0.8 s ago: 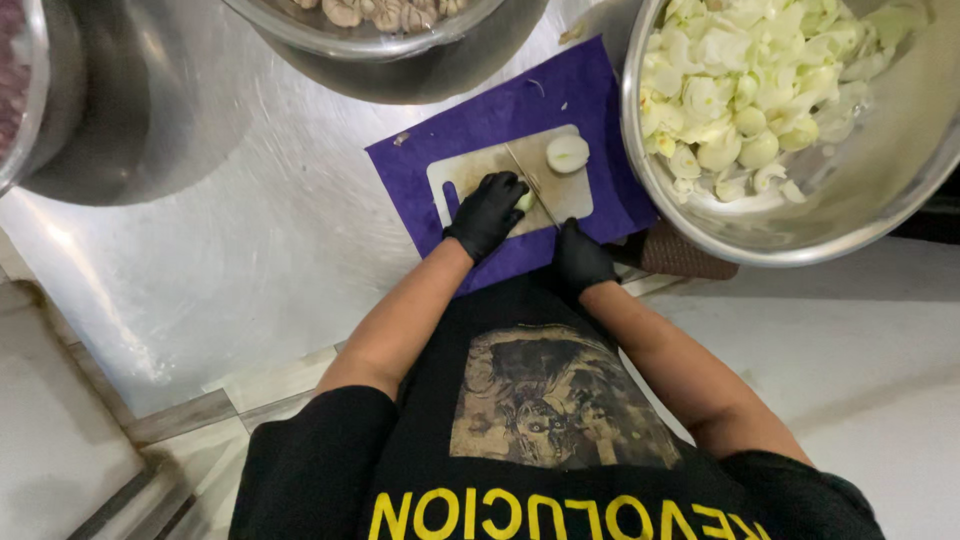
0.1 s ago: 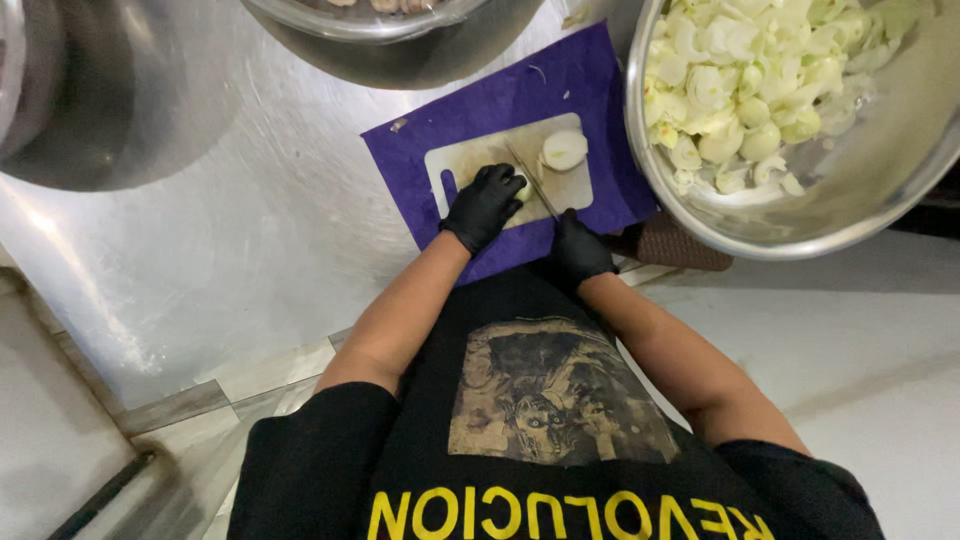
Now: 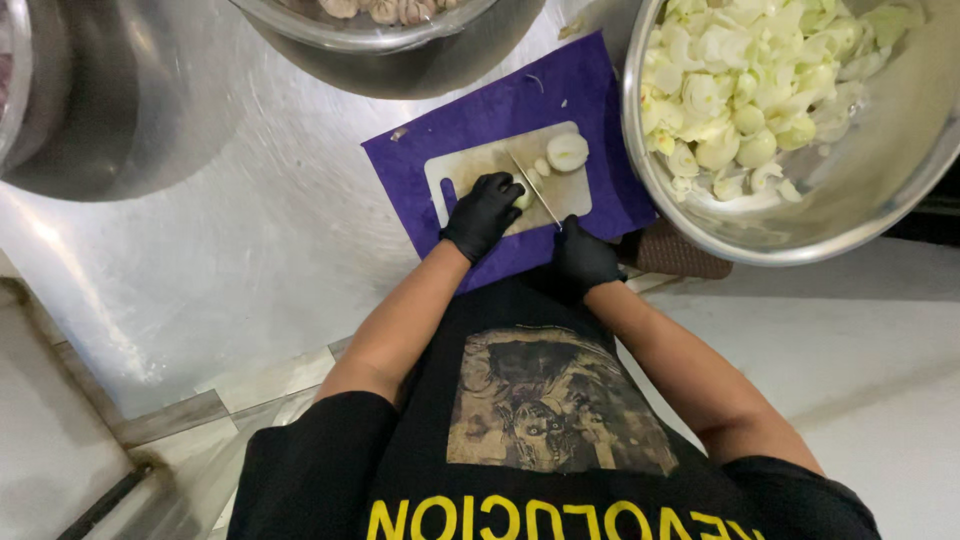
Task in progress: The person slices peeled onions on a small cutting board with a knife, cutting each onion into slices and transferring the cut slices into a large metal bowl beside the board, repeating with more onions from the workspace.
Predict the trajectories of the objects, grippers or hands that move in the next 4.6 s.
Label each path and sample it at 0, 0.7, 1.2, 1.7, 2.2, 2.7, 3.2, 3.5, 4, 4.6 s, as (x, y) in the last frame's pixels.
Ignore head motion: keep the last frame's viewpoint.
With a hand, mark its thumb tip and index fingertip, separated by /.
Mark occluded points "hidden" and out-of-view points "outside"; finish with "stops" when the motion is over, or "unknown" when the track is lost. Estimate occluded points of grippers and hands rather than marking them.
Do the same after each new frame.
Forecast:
kitchen knife: (540, 197) (530, 192) (539, 207) (537, 211) (537, 209) (532, 204) (535, 210) (527, 201) (536, 218) (537, 202)
right hand: (547, 260)/(569, 237) (550, 244)/(563, 232) (547, 246)/(562, 233) (554, 252)/(568, 234) (546, 265)/(566, 240) (554, 248)/(564, 239) (554, 246)/(566, 234) (548, 250)/(560, 235) (554, 257)/(570, 242) (561, 245)/(574, 232)

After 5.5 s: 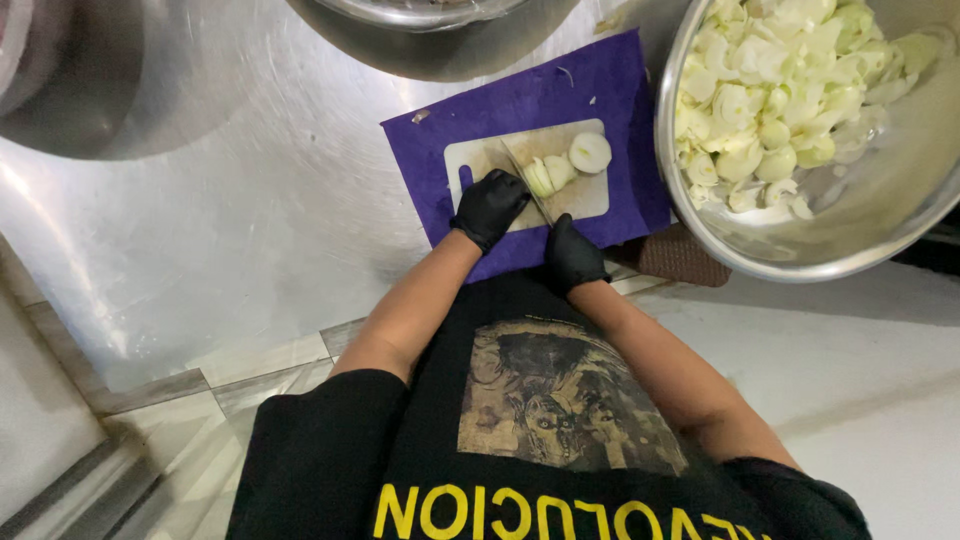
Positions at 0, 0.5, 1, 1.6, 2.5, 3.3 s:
kitchen knife: (533, 192) (566, 235) (567, 240) (519, 235) (539, 188) (531, 187)
peeled onion half: (537, 177) (545, 173) (531, 173) (539, 166) (553, 155) (553, 155)
peeled onion half: (590, 153) (590, 153) (590, 153) (559, 175) (522, 202) (514, 183)
left hand: (527, 198)/(523, 194) (538, 163)/(535, 141) (526, 134)/(524, 139) (575, 149)/(589, 125) (521, 212)/(524, 190) (513, 196)/(518, 171)
right hand: (529, 264)/(561, 230) (575, 287)/(597, 275) (594, 270)/(588, 277) (533, 267)/(541, 257) (548, 233)/(563, 220) (549, 225)/(560, 222)

